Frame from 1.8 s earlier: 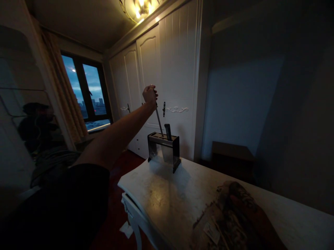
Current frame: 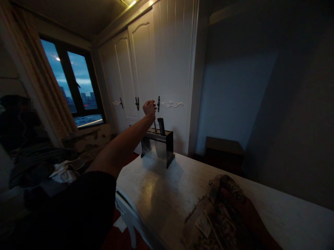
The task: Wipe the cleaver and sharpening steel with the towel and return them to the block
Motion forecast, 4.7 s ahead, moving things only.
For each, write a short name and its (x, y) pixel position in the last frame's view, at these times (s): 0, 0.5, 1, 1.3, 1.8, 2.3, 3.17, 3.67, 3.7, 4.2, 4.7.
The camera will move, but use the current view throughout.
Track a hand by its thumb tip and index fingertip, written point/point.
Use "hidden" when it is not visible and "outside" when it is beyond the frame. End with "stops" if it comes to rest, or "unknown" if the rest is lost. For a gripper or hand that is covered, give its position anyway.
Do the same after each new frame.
brown patterned towel: (215, 215) (215, 215) (215, 216) (214, 215) (216, 224) (217, 228) outside outside outside outside outside
left hand: (152, 101)/(154, 102) (155, 113)/(156, 114) (157, 115)/(158, 116) (155, 116)/(154, 117) (165, 145)/(168, 141) (201, 199)/(203, 204) (197, 194)/(199, 195) (196, 191)/(197, 191) (196, 191)/(197, 191) (194, 189)/(195, 188) (193, 187)/(195, 187)
right hand: (222, 189)/(222, 192) (222, 189)/(222, 191) (221, 191)/(222, 192) (221, 190)/(222, 191) (223, 188)/(221, 189) (234, 200)/(233, 195) outside unknown

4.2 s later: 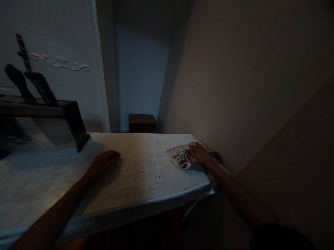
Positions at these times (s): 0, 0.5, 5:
black-handled sharpening steel: (26, 94) (26, 94) (194, 113)
black and steel knife block: (39, 126) (39, 126) (190, 129)
left hand: (119, 157)/(120, 157) (118, 155)/(120, 156) (176, 134)/(175, 130)

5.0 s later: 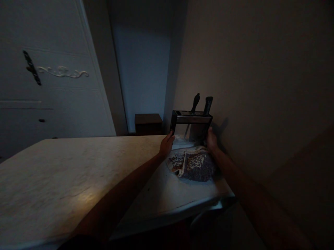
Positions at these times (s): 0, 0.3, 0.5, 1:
left hand: (174, 136)/(173, 131) (175, 139)/(175, 135) (169, 145)/(169, 144) (133, 152)/(134, 150)

